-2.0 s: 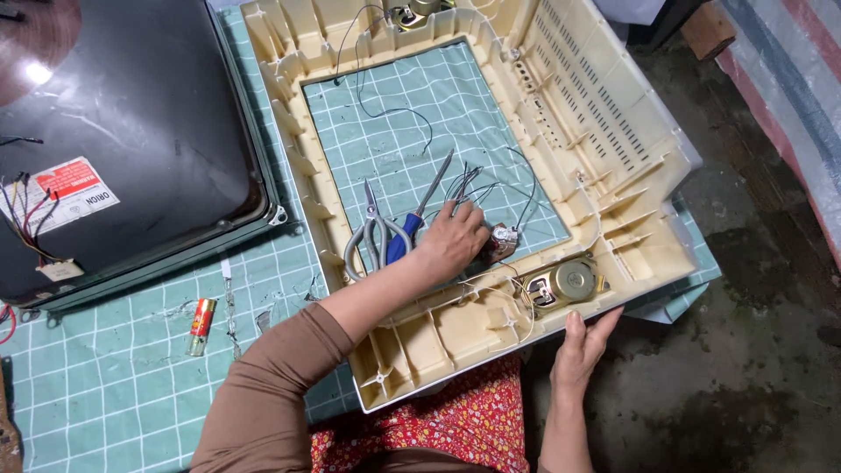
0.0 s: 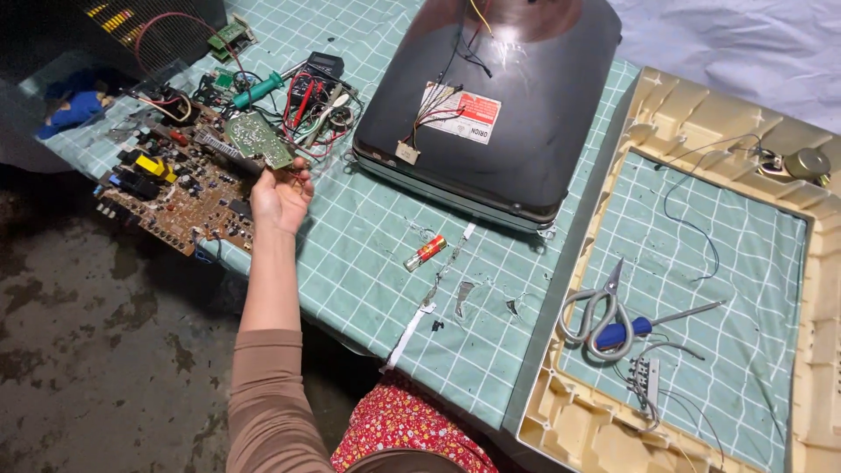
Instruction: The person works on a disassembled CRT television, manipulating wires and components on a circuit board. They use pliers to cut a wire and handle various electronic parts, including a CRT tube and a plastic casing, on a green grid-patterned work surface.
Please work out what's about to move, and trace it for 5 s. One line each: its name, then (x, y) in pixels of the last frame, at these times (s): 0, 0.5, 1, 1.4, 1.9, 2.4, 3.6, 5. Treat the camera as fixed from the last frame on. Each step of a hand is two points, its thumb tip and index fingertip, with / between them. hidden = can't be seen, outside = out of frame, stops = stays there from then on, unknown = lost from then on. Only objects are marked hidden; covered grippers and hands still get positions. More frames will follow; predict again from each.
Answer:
small green circuit board with black wires: (259, 139) (327, 186) (325, 201) (327, 210) (367, 220) stops
left hand: (272, 159)/(292, 158) (327, 200)/(342, 201) (332, 216)/(343, 220) (328, 232)/(335, 231) (380, 253)/(385, 242) (622, 361)/(630, 352) (603, 349)/(604, 345) (635, 338)/(639, 335)

